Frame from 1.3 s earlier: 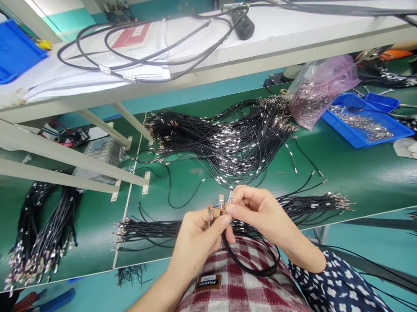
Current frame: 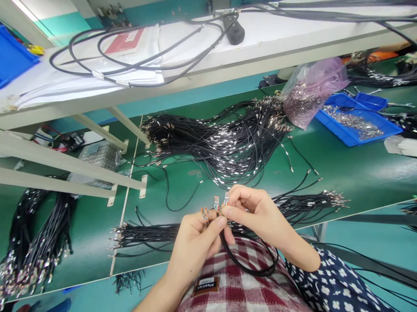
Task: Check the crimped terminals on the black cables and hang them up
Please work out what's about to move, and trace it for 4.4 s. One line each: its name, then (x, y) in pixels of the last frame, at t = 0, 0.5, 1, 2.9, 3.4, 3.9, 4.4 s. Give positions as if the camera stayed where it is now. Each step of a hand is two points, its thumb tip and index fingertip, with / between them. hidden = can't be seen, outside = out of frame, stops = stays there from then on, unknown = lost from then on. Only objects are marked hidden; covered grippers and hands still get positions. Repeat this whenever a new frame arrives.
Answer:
black cable with metal terminals: (251, 272) (267, 203) (258, 212) hidden hidden hidden hidden
left hand: (226, 215)/(232, 238) (195, 199)/(206, 198) (180, 191)/(191, 197) (231, 240)/(224, 230) unknown
right hand: (222, 209)/(231, 214) (339, 157)/(338, 160) (330, 184)/(331, 192) unknown

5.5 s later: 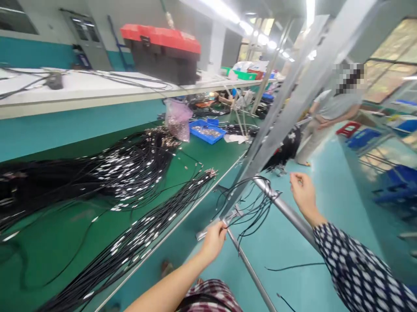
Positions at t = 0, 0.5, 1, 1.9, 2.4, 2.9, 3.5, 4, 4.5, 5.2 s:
black cable with metal terminals: hidden hidden hidden (136, 208) (126, 204) (115, 202) (107, 199) (80, 198) (72, 187) (71, 191)
left hand: (232, 228)/(230, 232) (143, 256)/(139, 239) (102, 280)/(106, 283) (91, 258)/(98, 255) (91, 197)/(112, 198) (4, 194)/(19, 191) (16, 196)/(36, 195) (88, 207)/(107, 209) (74, 195)/(96, 201) (73, 199)/(94, 205)
right hand: (289, 174)/(287, 175) (191, 232)/(188, 231) (154, 197)/(156, 200) (135, 215)/(135, 210) (127, 201)/(137, 203) (141, 197)/(147, 200) (155, 182)/(158, 184) (54, 182)/(59, 189) (51, 177)/(65, 185) (45, 182)/(69, 190)

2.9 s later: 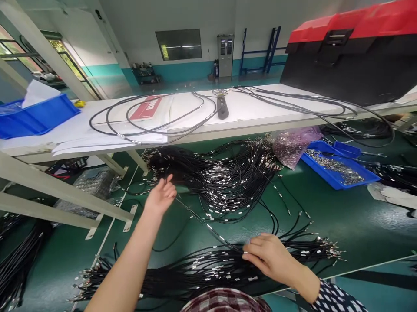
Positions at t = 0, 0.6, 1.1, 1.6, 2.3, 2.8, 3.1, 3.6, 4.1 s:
black cable with metal terminals: (218, 237) (214, 232) (206, 250) (209, 250) (208, 256) (207, 259) (206, 257) (199, 264) (189, 305)
left hand: (165, 180)/(171, 181) (171, 204)/(179, 207) (209, 262)/(220, 271) (208, 258)/(222, 280) (207, 268)/(219, 286) (207, 270)/(215, 288) (204, 264)/(216, 284) (194, 246)/(209, 262) (203, 252)/(215, 268)
right hand: (245, 254)/(248, 258) (257, 228)/(257, 231) (198, 230)/(196, 228) (202, 240)/(206, 245) (197, 244)/(208, 256) (197, 249)/(205, 262) (197, 248)/(206, 261) (200, 239)/(195, 252) (202, 234)/(215, 249)

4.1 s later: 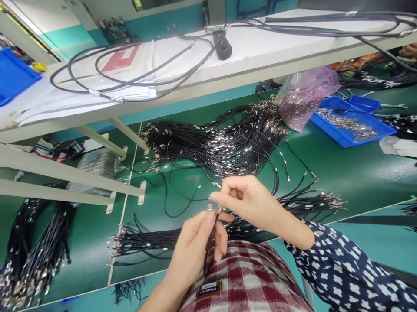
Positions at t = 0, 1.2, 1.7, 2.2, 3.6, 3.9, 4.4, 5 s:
black cable with metal terminals: (207, 256) (165, 213) (212, 210) (227, 190) (217, 278) stops
right hand: (211, 195)/(227, 208) (224, 218)/(219, 237) (253, 184)/(250, 185) (229, 195)/(225, 198) (211, 186)/(226, 203) (214, 189)/(218, 205) (207, 201)/(217, 207) (213, 195)/(214, 207)

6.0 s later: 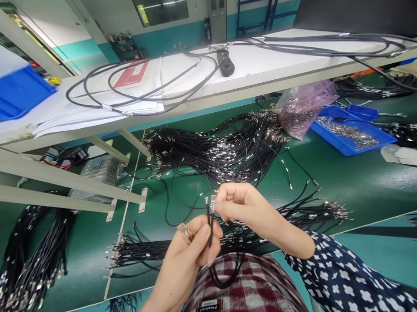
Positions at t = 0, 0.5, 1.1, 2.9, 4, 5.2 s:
black cable with metal terminals: (223, 285) (219, 281) (220, 279) (243, 226) hidden hidden
black cable with metal terminals: hidden hidden hidden hidden (249, 208) (219, 220)
left hand: (211, 220)/(220, 237) (208, 219)/(218, 236) (209, 219)/(217, 235) (154, 215)/(148, 220) unknown
right hand: (215, 208)/(221, 213) (211, 210)/(219, 213) (210, 210)/(217, 213) (336, 184)/(333, 185) (261, 169)/(260, 167) (220, 222)/(220, 217)

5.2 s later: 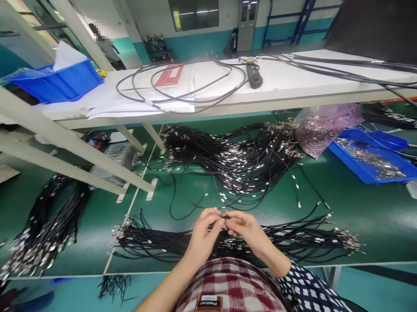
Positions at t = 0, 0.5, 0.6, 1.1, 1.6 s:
black cable with metal terminals: (225, 220) (234, 233) (233, 236) (225, 232) (240, 229)
left hand: (226, 221)/(228, 229) (236, 240)/(235, 246) (235, 240)/(232, 246) (231, 230)/(226, 228) (235, 230)/(233, 221)
right hand: (226, 222)/(226, 217) (237, 231)/(235, 229) (234, 231)/(233, 231) (225, 229)/(227, 232) (240, 214)/(241, 218)

